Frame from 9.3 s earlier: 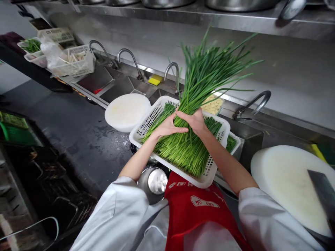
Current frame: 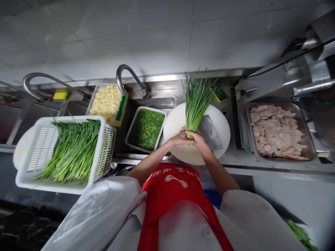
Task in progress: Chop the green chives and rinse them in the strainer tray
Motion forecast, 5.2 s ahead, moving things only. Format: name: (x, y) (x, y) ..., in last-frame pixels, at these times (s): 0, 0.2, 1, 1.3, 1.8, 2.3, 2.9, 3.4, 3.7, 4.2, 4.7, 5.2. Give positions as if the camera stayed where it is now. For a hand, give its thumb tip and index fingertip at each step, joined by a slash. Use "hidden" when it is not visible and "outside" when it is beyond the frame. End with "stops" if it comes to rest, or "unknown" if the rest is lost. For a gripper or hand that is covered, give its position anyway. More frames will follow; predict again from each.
bunch of green chives: (195, 112) (191, 112) (175, 118) (169, 120) (169, 127) (172, 130) (172, 131) (178, 135) (176, 135) (175, 135) (174, 135) (173, 137)
steel cleaver with black handle: (210, 132) (210, 132) (210, 132) (210, 132) (210, 132) (209, 129) (209, 131) (214, 136) (212, 132) (213, 128) (208, 129) (204, 125)
left hand: (195, 143)/(194, 133) (192, 136)/(189, 129) unknown

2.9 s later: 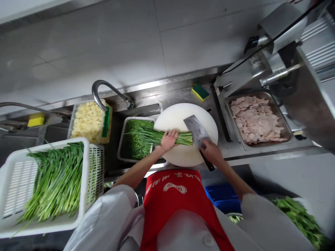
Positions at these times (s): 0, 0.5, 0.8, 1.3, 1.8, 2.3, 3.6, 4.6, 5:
bunch of green chives: (161, 137) (168, 141) (166, 142) (165, 141) (164, 141) (163, 143) (159, 148) (165, 147) (165, 147)
steel cleaver with black handle: (197, 130) (202, 135) (199, 132) (200, 128) (196, 130) (190, 127) (181, 122) (212, 126) (213, 126)
handful of chive stem ends: hidden hidden hidden hidden hidden hidden (187, 121) (195, 127) (195, 121)
left hand: (180, 143)/(178, 133) (188, 138)/(180, 129) (189, 140)/(181, 127) (189, 141)/(177, 126) (184, 136)/(175, 127) (181, 133)/(175, 129) (182, 137)/(175, 132) (193, 131)/(195, 124) (202, 127)/(200, 116)
right hand: (201, 147)/(200, 140) (208, 154)/(207, 146) (208, 148)/(208, 147) (208, 145)/(208, 145) (206, 146)/(206, 146) (202, 145)/(204, 144) (191, 133)/(192, 133) (217, 140)/(218, 141) (218, 140)/(218, 141)

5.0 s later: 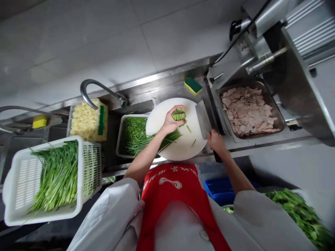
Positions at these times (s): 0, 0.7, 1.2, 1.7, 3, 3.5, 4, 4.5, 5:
steel cleaver with black handle: (204, 119) hidden hidden (200, 126) (197, 138) (124, 198) (157, 189) (195, 143) (194, 130)
handful of chive stem ends: (178, 115) (101, 206) hidden hidden hidden hidden hidden hidden hidden
left hand: (187, 121)/(185, 110) (113, 206)/(114, 190) unknown

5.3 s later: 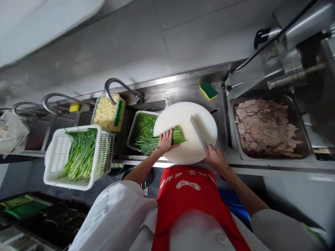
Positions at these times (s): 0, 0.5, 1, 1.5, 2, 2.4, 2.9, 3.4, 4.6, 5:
bunch of green chives: (161, 141) (171, 137) (174, 139) (175, 137) stops
steel cleaver with black handle: (199, 132) (197, 128) (190, 128) (202, 123) (197, 127) (197, 126) (189, 129) (182, 121) (179, 125) (174, 132)
left hand: (179, 142)/(173, 129) (185, 134)/(177, 124) (175, 126)/(176, 126) (188, 137)/(182, 126) (193, 134)/(180, 122) (183, 138)/(175, 129) (182, 137)/(176, 129) (182, 137)/(178, 129) (176, 145)/(166, 133) (174, 144)/(168, 135)
right hand: (207, 151)/(208, 151) (207, 145)/(208, 145) (203, 141)/(205, 142) (210, 139)/(213, 139) (209, 143)/(210, 142) (207, 143)/(209, 143) (199, 145)/(201, 146) (192, 136)/(195, 136) (187, 142)/(191, 142) (183, 146)/(186, 146)

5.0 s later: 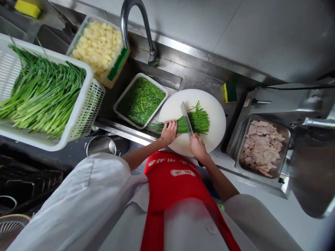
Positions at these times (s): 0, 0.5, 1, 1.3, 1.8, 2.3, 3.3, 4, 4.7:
bunch of green chives: (183, 125) (185, 125) (186, 125) (187, 124) (191, 123) stops
steel cleaver with black handle: (187, 120) (182, 125) (182, 120) (175, 126) (184, 122) (176, 126) (171, 124) (168, 123) (166, 122)
left hand: (181, 132)/(177, 120) (178, 135)/(172, 120) (176, 136)/(168, 120) (172, 136)/(167, 123) (178, 134)/(174, 123) (174, 136)/(175, 133) (173, 137)/(174, 135) (171, 138)/(172, 137) (169, 138)/(170, 137)
right hand: (192, 138)/(193, 139) (189, 144)/(190, 144) (187, 139)/(189, 139) (182, 144)/(183, 144) (190, 139)/(192, 140) (183, 143)/(185, 143) (180, 140)/(182, 139) (177, 140)/(180, 139) (175, 138)/(177, 137)

